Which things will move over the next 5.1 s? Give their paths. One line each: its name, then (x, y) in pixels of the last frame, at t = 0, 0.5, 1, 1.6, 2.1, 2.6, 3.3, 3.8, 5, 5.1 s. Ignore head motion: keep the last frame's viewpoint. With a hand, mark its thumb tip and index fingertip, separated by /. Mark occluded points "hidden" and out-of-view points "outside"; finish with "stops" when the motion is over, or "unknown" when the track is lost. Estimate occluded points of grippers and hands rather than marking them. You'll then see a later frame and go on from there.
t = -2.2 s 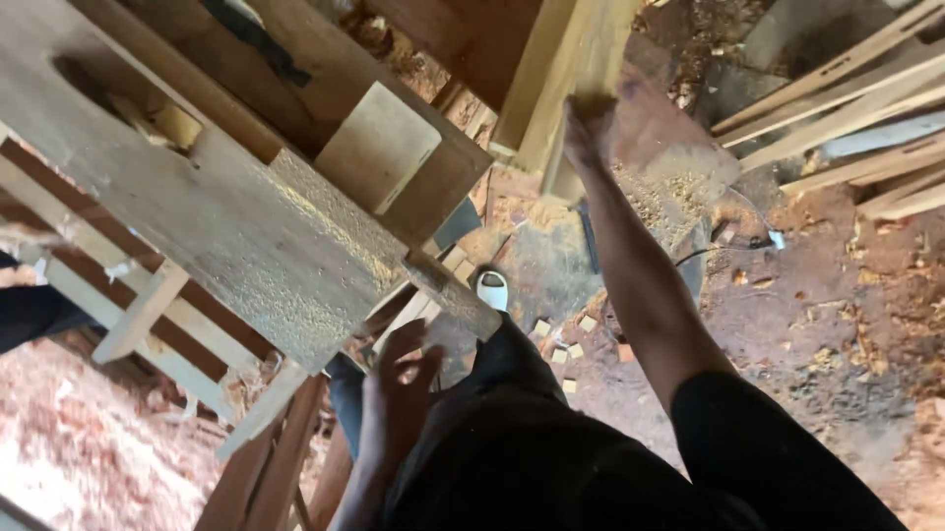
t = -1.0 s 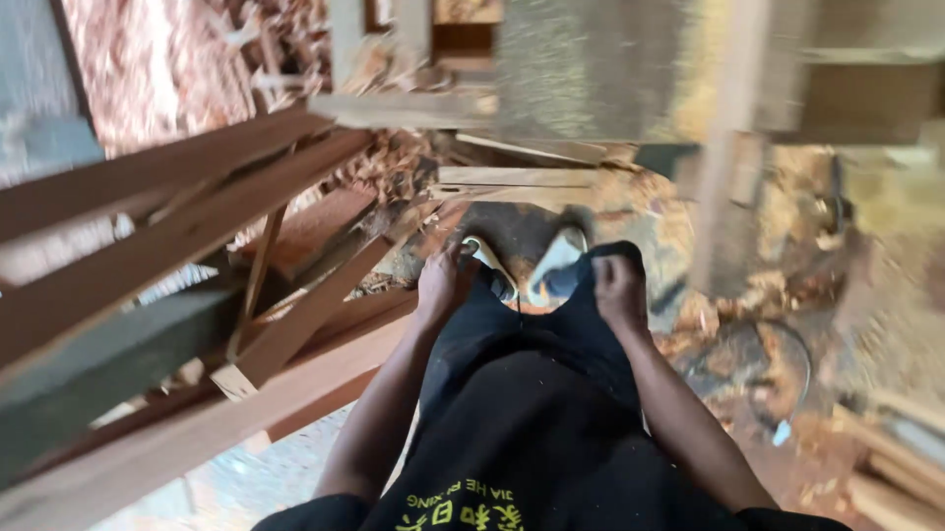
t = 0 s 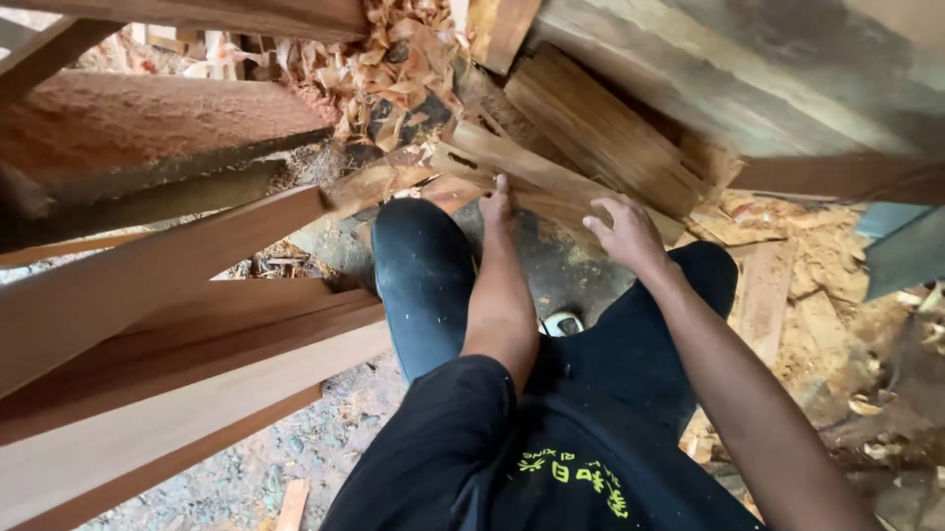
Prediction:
brown wooden beam with mortise slots: (561, 183) (534, 173) hidden hidden hidden hidden hidden hidden hidden hidden
left hand: (504, 170)/(498, 189) (524, 170)/(469, 149) unknown
right hand: (586, 225)/(591, 208) (571, 238)/(605, 173) (593, 486)/(839, 60) unknown

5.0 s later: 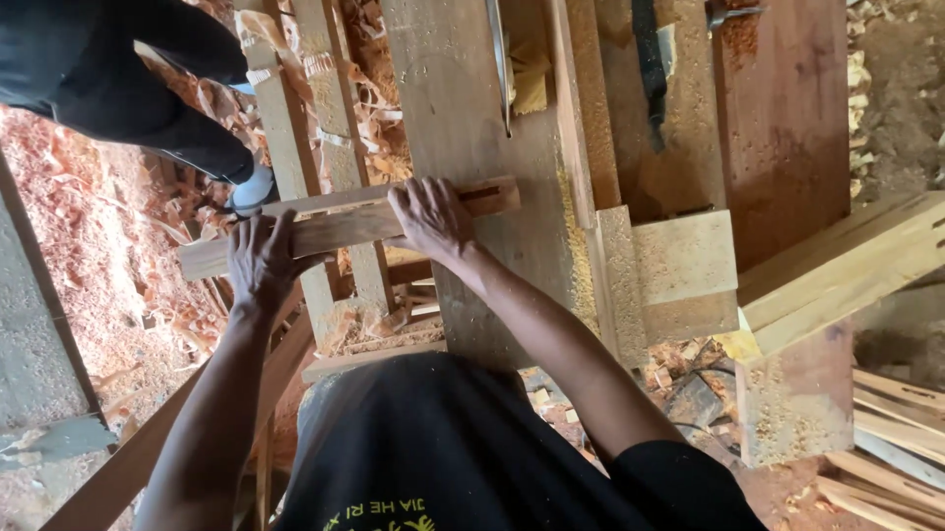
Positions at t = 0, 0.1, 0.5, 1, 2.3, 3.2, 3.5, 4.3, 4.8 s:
brown wooden beam with mortise slots: (351, 227) (350, 229) (355, 219) (360, 197) (405, 194) (363, 214) (357, 199) (359, 184) (355, 186)
left hand: (331, 263)/(293, 217) (338, 265)/(295, 208) (327, 255)/(296, 220) (337, 229)/(298, 202) (332, 241)/(342, 193) (333, 244)/(297, 216) (324, 231)/(292, 200) (331, 218)/(291, 186) (333, 215)/(289, 185)
right hand: (388, 242)/(400, 199) (385, 241)/(402, 199) (385, 233)/(401, 191) (384, 218)/(401, 169) (410, 208)/(410, 181) (394, 230)/(420, 194) (390, 212)/(414, 174) (395, 192)/(413, 160) (375, 206)/(405, 150)

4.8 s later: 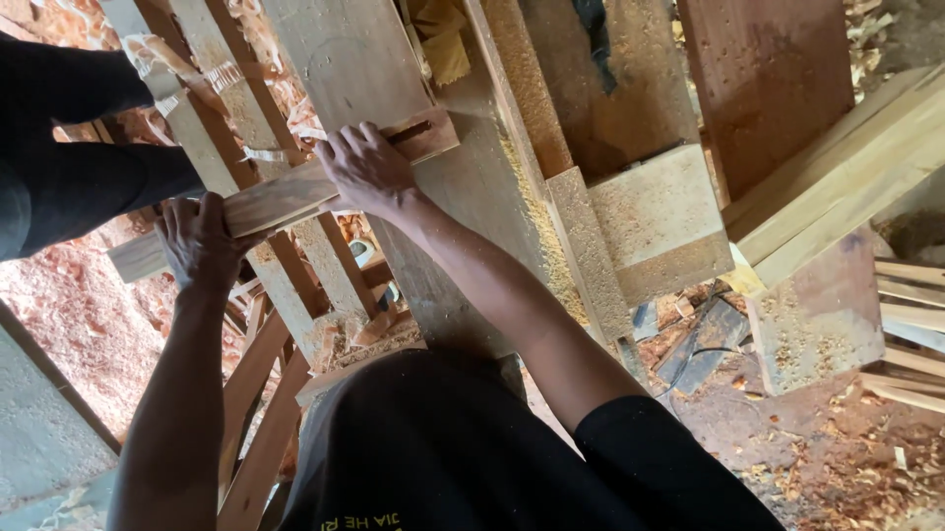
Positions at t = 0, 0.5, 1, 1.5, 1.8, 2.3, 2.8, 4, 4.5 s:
brown wooden beam with mortise slots: (288, 195) (287, 191) (285, 187) (284, 184) (279, 181) (274, 176) (277, 177) (271, 168) (267, 162)
left hand: (275, 230)/(218, 209) (275, 228)/(217, 210) (276, 225)/(215, 206) (272, 220)/(214, 202) (268, 217)/(210, 194) (260, 221)/(205, 186) (262, 217)/(205, 193) (255, 211)/(202, 180) (255, 205)/(201, 171)
right hand: (315, 210)/(329, 143) (314, 209)/(327, 140) (314, 205)/(327, 137) (313, 202)/(327, 137) (313, 197)/(321, 132) (312, 189)/(317, 117) (314, 185)/(316, 121) (308, 179)/(311, 110) (306, 177)/(308, 101)

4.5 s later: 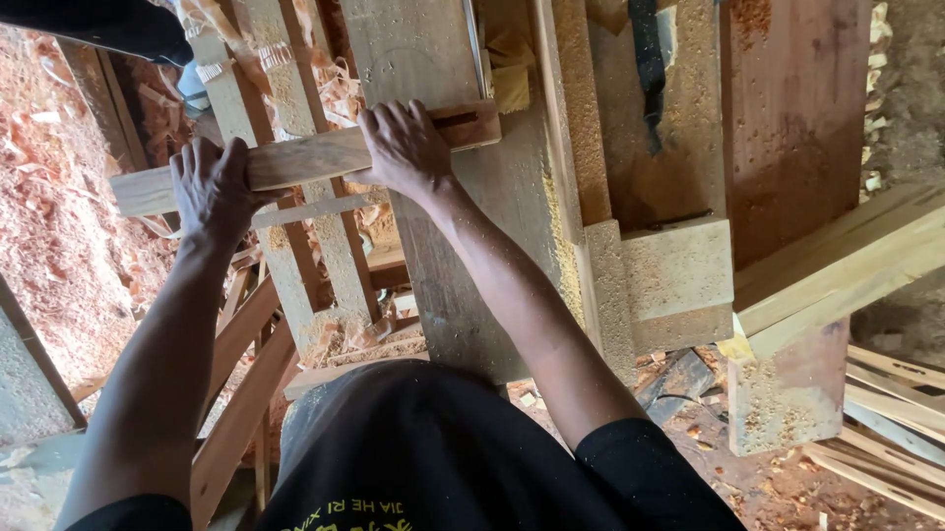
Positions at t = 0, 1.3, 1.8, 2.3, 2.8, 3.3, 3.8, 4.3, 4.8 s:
brown wooden beam with mortise slots: (309, 158) (302, 152) (300, 143) (300, 138) (298, 130) (293, 121) (296, 112) (325, 195) (326, 190)
left hand: (285, 197)/(240, 155) (278, 188)/(239, 142) (280, 179)/(241, 137) (276, 173)/(239, 129) (275, 169)/(236, 121) (272, 164)/(231, 112) (269, 158)/(228, 116) (296, 232)/(249, 201) (300, 228)/(250, 196)
right hand: (345, 180)/(366, 109) (347, 171)/(364, 97) (344, 167)/(365, 92) (342, 159)/(364, 86) (339, 154)/(363, 75) (337, 149)/(358, 68) (339, 143)/(353, 76) (359, 211)/(375, 164) (359, 207)/(375, 157)

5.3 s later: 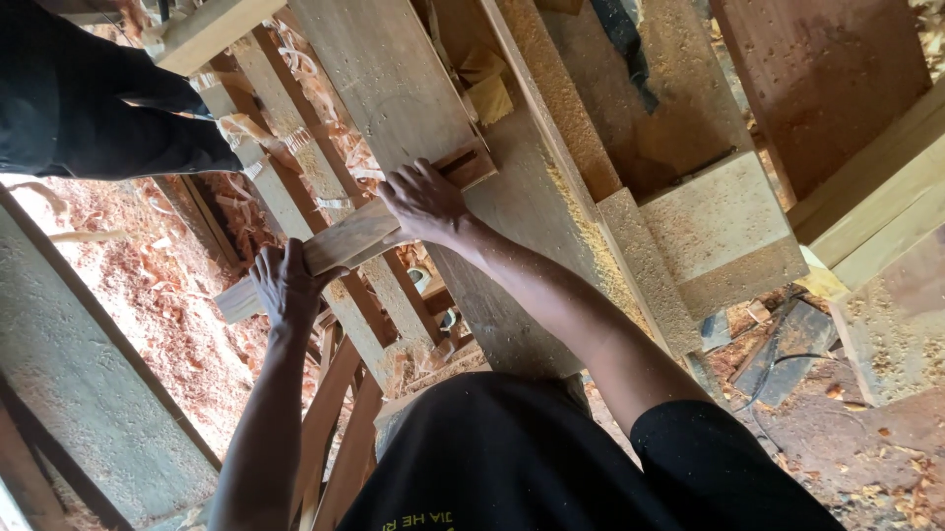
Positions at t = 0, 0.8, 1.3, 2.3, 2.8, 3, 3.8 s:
brown wooden beam with mortise slots: (359, 232) (354, 222) (349, 217) (348, 210) (347, 206) (347, 204) (345, 195)
left hand: (345, 271)/(299, 254) (343, 262)/(296, 246) (339, 254)/(295, 237) (336, 251)/(290, 234) (335, 244)/(287, 226) (335, 241)/(286, 222) (334, 233)/(284, 215)
right hand: (389, 240)/(391, 194) (385, 233)/(387, 186) (384, 228)/(382, 179) (378, 221)/(383, 170) (377, 218)/(378, 165) (376, 216)/(377, 164) (374, 209)/(373, 155)

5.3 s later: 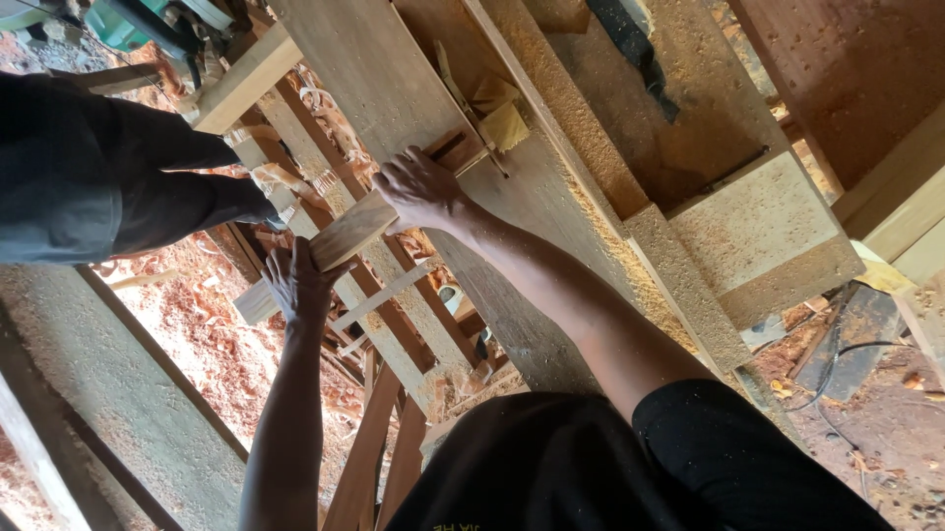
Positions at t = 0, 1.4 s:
brown wooden beam with mortise slots: (362, 223) (565, 369)
left hand: (355, 260)/(307, 248) (556, 482)/(500, 495)
right hand: (394, 232)/(388, 185) (775, 320)/(770, 340)

